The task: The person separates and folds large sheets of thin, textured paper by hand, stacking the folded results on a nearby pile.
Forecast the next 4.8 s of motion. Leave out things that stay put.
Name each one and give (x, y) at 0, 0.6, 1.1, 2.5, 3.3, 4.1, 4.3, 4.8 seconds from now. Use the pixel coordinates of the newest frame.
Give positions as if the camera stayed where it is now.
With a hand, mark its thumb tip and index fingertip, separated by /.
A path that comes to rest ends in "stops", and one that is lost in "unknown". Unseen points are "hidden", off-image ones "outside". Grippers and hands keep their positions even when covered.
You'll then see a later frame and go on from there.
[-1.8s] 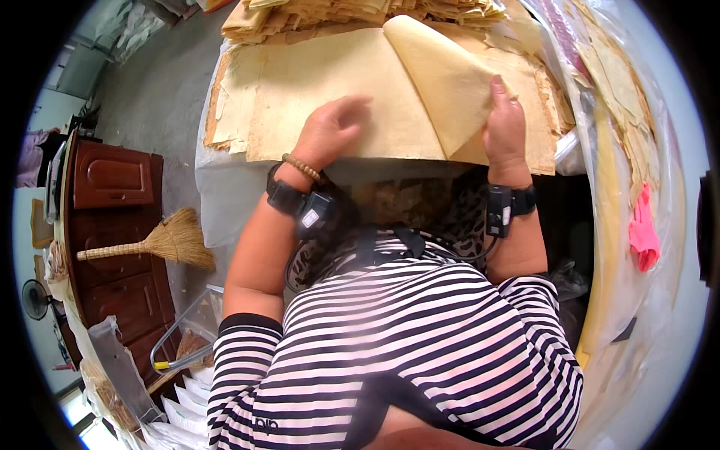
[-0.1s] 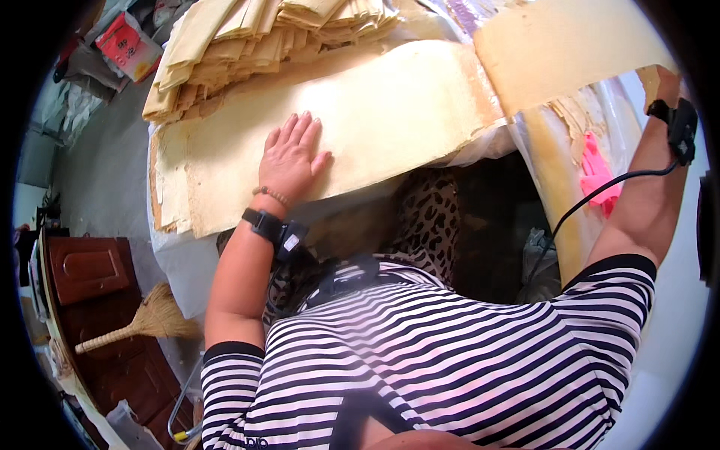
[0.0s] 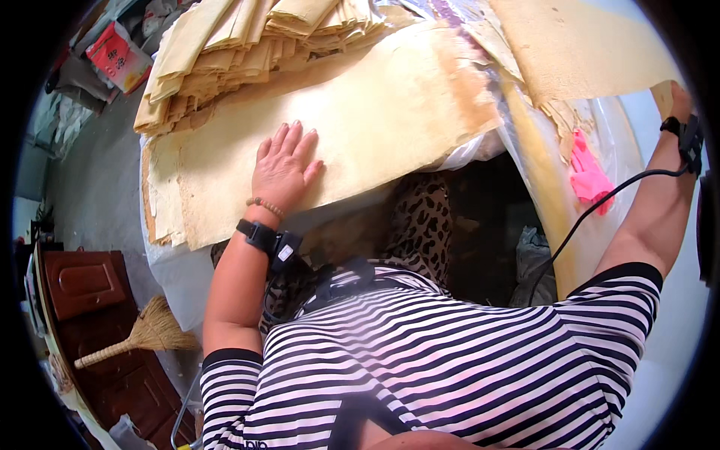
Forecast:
large tan paper sheet: hidden (356, 137) (360, 147) (315, 149) (314, 152) (309, 160) stops
small pale paper sheet: (516, 33) (516, 33) (516, 33) (516, 33) (518, 35) (517, 47) (519, 48) (523, 51)
left hand: (316, 160)/(308, 131) (240, 188)/(228, 168) (255, 178)/(226, 145) (181, 224)/(186, 223) (179, 229)/(183, 227) (177, 229)/(179, 229) stops

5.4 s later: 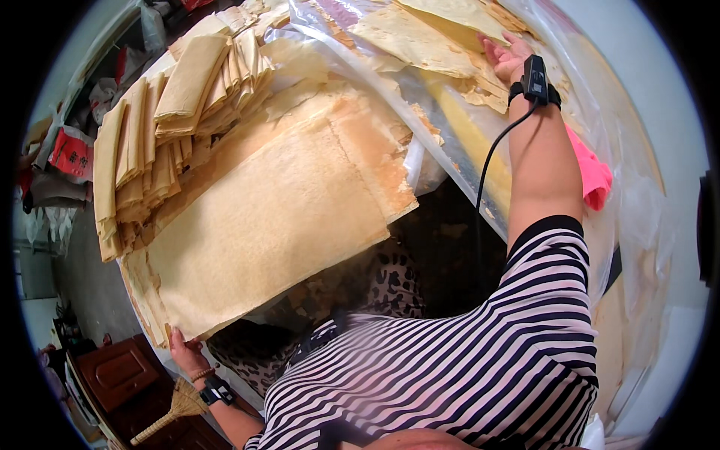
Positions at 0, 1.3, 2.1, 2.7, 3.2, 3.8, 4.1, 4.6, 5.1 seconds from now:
large tan paper sheet: (268, 225) (253, 228) (182, 276) (191, 269) (192, 287) (185, 273) (223, 219) (245, 234) (278, 214)
small pale paper sheet: (456, 15) (347, 110) (239, 235) (239, 235) (239, 235) (239, 235) hidden hidden hidden
left hand: (171, 327)/(173, 323) (173, 330)/(190, 335) (209, 295)/(191, 280) (171, 338)/(170, 338) (193, 322)/(214, 320) (164, 309)/(168, 295) (259, 254)/(256, 229) (198, 237)/(187, 211) (238, 223)/(227, 201)
right hand: (498, 32)/(485, 37) (277, 162)/(259, 173) (226, 301)/(226, 296) (248, 240)/(235, 219) (248, 239)/(234, 218) (252, 237)/(239, 218) (255, 231)/(242, 218) (268, 233)/(257, 226) (378, 134)/(377, 133)

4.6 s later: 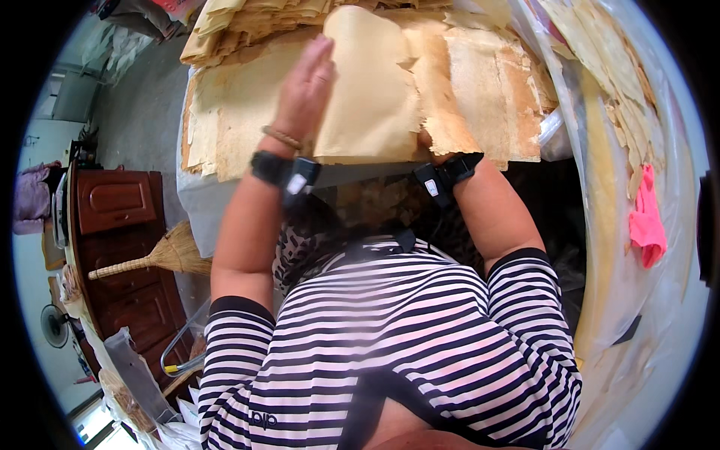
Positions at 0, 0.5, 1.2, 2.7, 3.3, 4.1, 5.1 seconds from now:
large tan paper sheet: (382, 90) (406, 100) (397, 105) (383, 100) (378, 90) (372, 96) (379, 107)
left hand: (335, 63)/(334, 39) (362, 86)/(363, 62) (346, 82)/(322, 55) (345, 111)/(349, 110) (360, 137)/(365, 98) (317, 92)/(297, 81) (363, 141)/(350, 94)
right hand: (400, 104)/(386, 96) (528, 93)/(524, 93) (436, 109)/(440, 85) (394, 139)/(387, 104) (429, 122)/(420, 91) (436, 79)/(455, 91) (400, 105)/(408, 69)

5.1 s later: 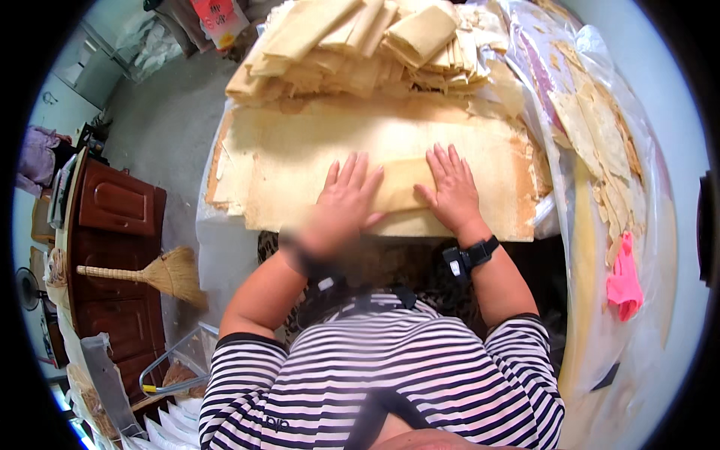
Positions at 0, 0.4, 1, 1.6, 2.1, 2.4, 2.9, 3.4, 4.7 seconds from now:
large tan paper sheet: (399, 183) (390, 73) hidden hidden hidden hidden hidden hidden (402, 42)
large tan paper sheet: (382, 144) (382, 144) (382, 144) (382, 144) (332, 199) (300, 210) (278, 218) (283, 212) (306, 207)
left hand: (382, 212)/(377, 167) (324, 96)/(351, 75) (396, 139)/(406, 104) (389, 204)/(407, 192) (284, 207)/(286, 198) (277, 213)/(275, 205) (256, 220)/(262, 213) (287, 205)/(283, 200) (283, 200)/(291, 201)
right hand: (418, 183)/(429, 151) (474, 164)/(472, 151) (478, 164)/(476, 154) (481, 236)/(464, 233) (456, 205)/(453, 210) (315, 216)/(308, 200) (313, 212)/(316, 203) (318, 200)/(320, 196) (294, 190)/(286, 185)

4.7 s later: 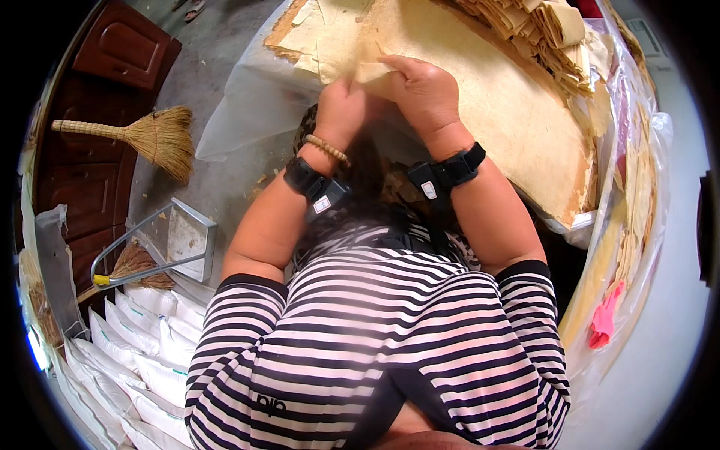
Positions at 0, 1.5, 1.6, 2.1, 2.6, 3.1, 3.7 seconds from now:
large tan paper sheet: (472, 101) (492, 97) (501, 98) (503, 95) (498, 95) (497, 90) (514, 99)
left hand: (358, 81)/(361, 87) (381, 60)/(393, 45) (379, 58)/(392, 43) (391, 50)/(393, 43) (396, 37)/(392, 35) (410, 41)/(413, 28) (400, 33)/(413, 19)
right hand: (391, 75)/(382, 66) (440, 50)/(429, 52) (457, 55)/(441, 55) (462, 63)/(455, 57) (468, 91)/(469, 80) (475, 56)/(496, 25) (535, 89)/(514, 97)

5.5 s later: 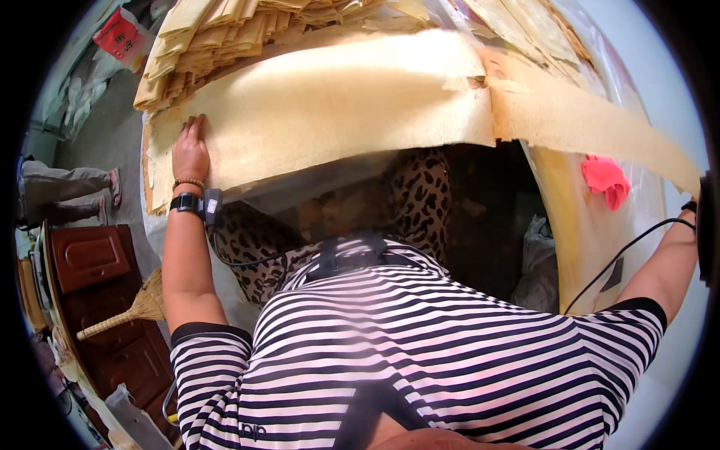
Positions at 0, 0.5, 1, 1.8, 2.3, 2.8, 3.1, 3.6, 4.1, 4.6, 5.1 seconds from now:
large tan paper sheet: hidden hidden (615, 125) (294, 133) (315, 123) (309, 115) (312, 117) (316, 119) (301, 120) (280, 130) (247, 144)
small pale paper sheet: hidden hidden hidden hidden (545, 16) (545, 16) (534, 18) (530, 17) outside (258, 133) (280, 136)
left hand: (196, 136)/(200, 114) (195, 137)/(197, 117) (349, 126)/(356, 107) (260, 183)/(260, 167) (213, 186)/(227, 176) (218, 190)/(230, 189) (224, 189)/(234, 190) (227, 187)/(236, 192) (231, 190)/(243, 193) (237, 183)/(255, 186) (244, 201)/(253, 197)

